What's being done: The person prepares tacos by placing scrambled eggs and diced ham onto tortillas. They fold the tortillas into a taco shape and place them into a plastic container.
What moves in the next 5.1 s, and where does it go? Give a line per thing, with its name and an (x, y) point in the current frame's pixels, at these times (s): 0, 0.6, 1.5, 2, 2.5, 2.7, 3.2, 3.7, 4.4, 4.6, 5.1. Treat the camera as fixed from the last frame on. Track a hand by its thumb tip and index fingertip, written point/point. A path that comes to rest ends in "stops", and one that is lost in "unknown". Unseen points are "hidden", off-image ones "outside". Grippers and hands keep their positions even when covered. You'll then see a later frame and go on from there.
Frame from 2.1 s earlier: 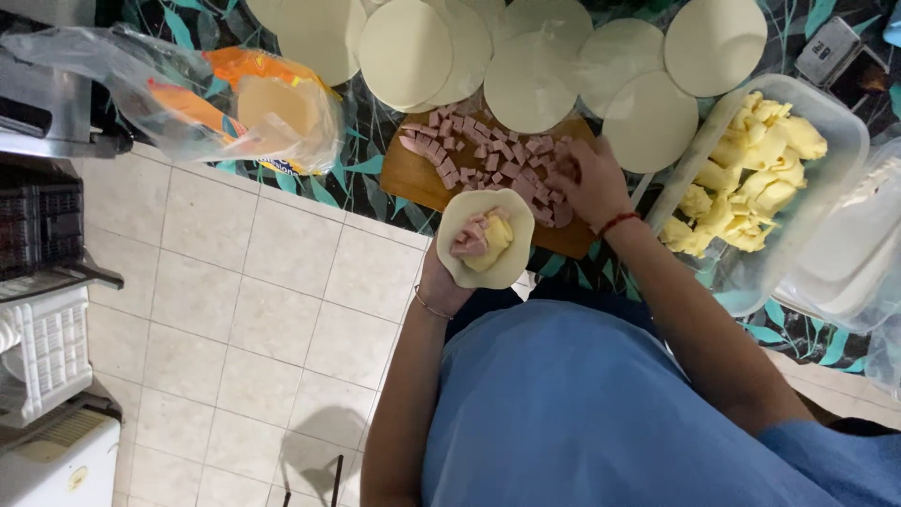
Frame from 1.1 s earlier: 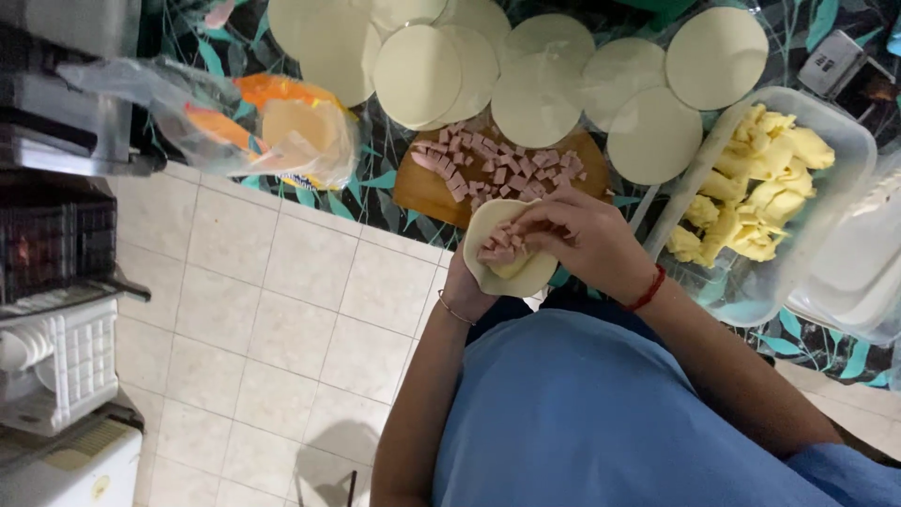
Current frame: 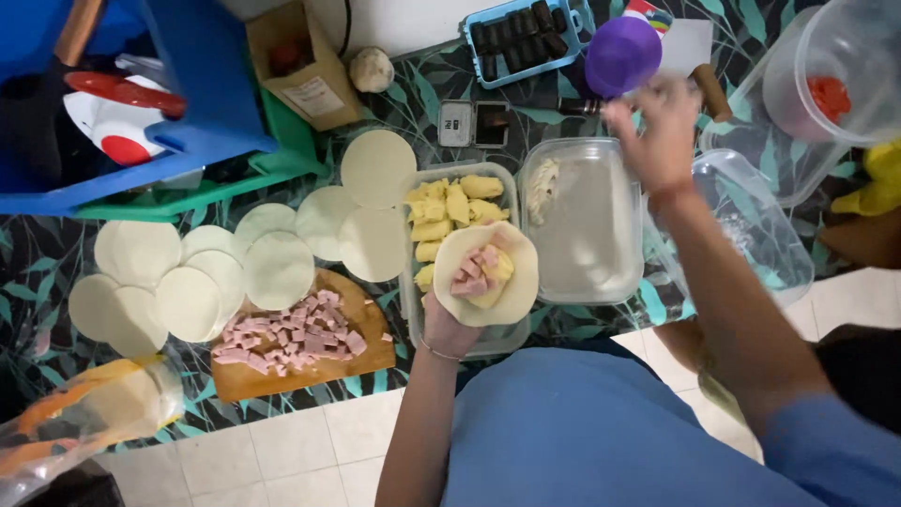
round tortilla with egg and ham filling: (486, 273) (471, 248) (442, 267) (435, 286) (450, 265) (450, 269) (451, 275) (455, 269) (463, 267) (466, 270) (471, 278)
pinch of diced ham: (480, 265) (461, 235) (436, 252) (436, 276) hidden hidden hidden hidden hidden hidden hidden
left hand: (460, 251)/(502, 265) (438, 227)/(484, 229) (398, 229)/(437, 233) (415, 242)/(444, 260) (443, 245)/(464, 261) (474, 305)/(459, 242) (481, 292)/(462, 242) (465, 293)/(453, 244) (464, 278)/(445, 245) (463, 279)/(447, 242) (469, 290)/(448, 251)
right hand: (605, 106)/(619, 102) (617, 96)/(623, 85) (494, 258)/(488, 252) (445, 289)/(447, 281) (447, 274)/(446, 267) (455, 271)/(454, 261) (459, 279)/(451, 277) (464, 273)/(463, 253) (505, 249)/(511, 239) (508, 250)/(517, 244) (482, 267)/(487, 244)

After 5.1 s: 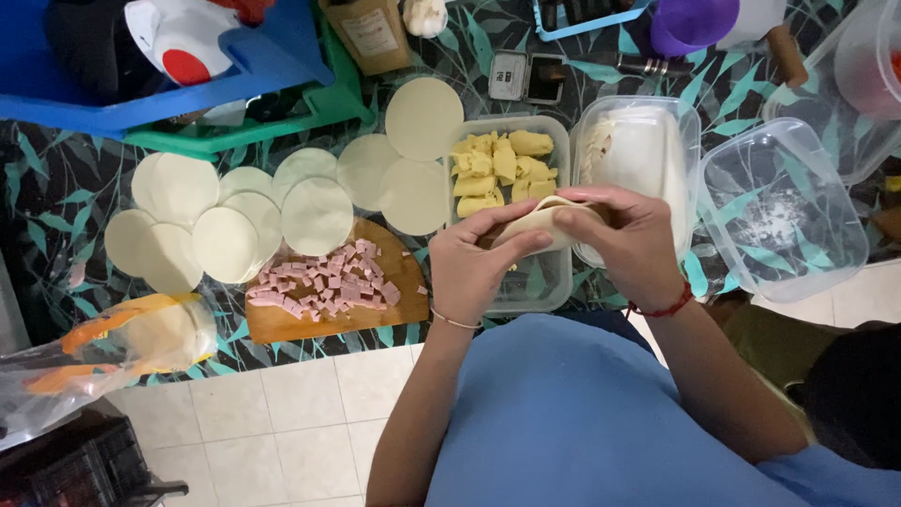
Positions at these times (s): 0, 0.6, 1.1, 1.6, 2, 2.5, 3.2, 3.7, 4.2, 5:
round tortilla with egg and ham filling: (545, 224) (549, 221) (548, 218) (544, 224) (543, 227) (544, 234) (544, 233) (548, 234) (544, 233) (563, 239)
left hand: (548, 234)/(525, 194) (528, 252)/(500, 227) (490, 218)/(501, 223) (506, 219)/(496, 213) (515, 223)/(497, 187) (504, 217)/(516, 214) (502, 223)/(503, 209) (519, 220)/(521, 208) (526, 215)/(532, 209) (588, 211)/(576, 217)
right hand: (556, 215)/(562, 192) (592, 196)/(596, 185) (584, 195)/(590, 184) (571, 203)/(578, 192) (564, 205)/(570, 191) (549, 220)/(556, 199) (543, 245)/(553, 200) (530, 256)/(546, 202) (522, 269)/(530, 216) (535, 270)/(542, 239)

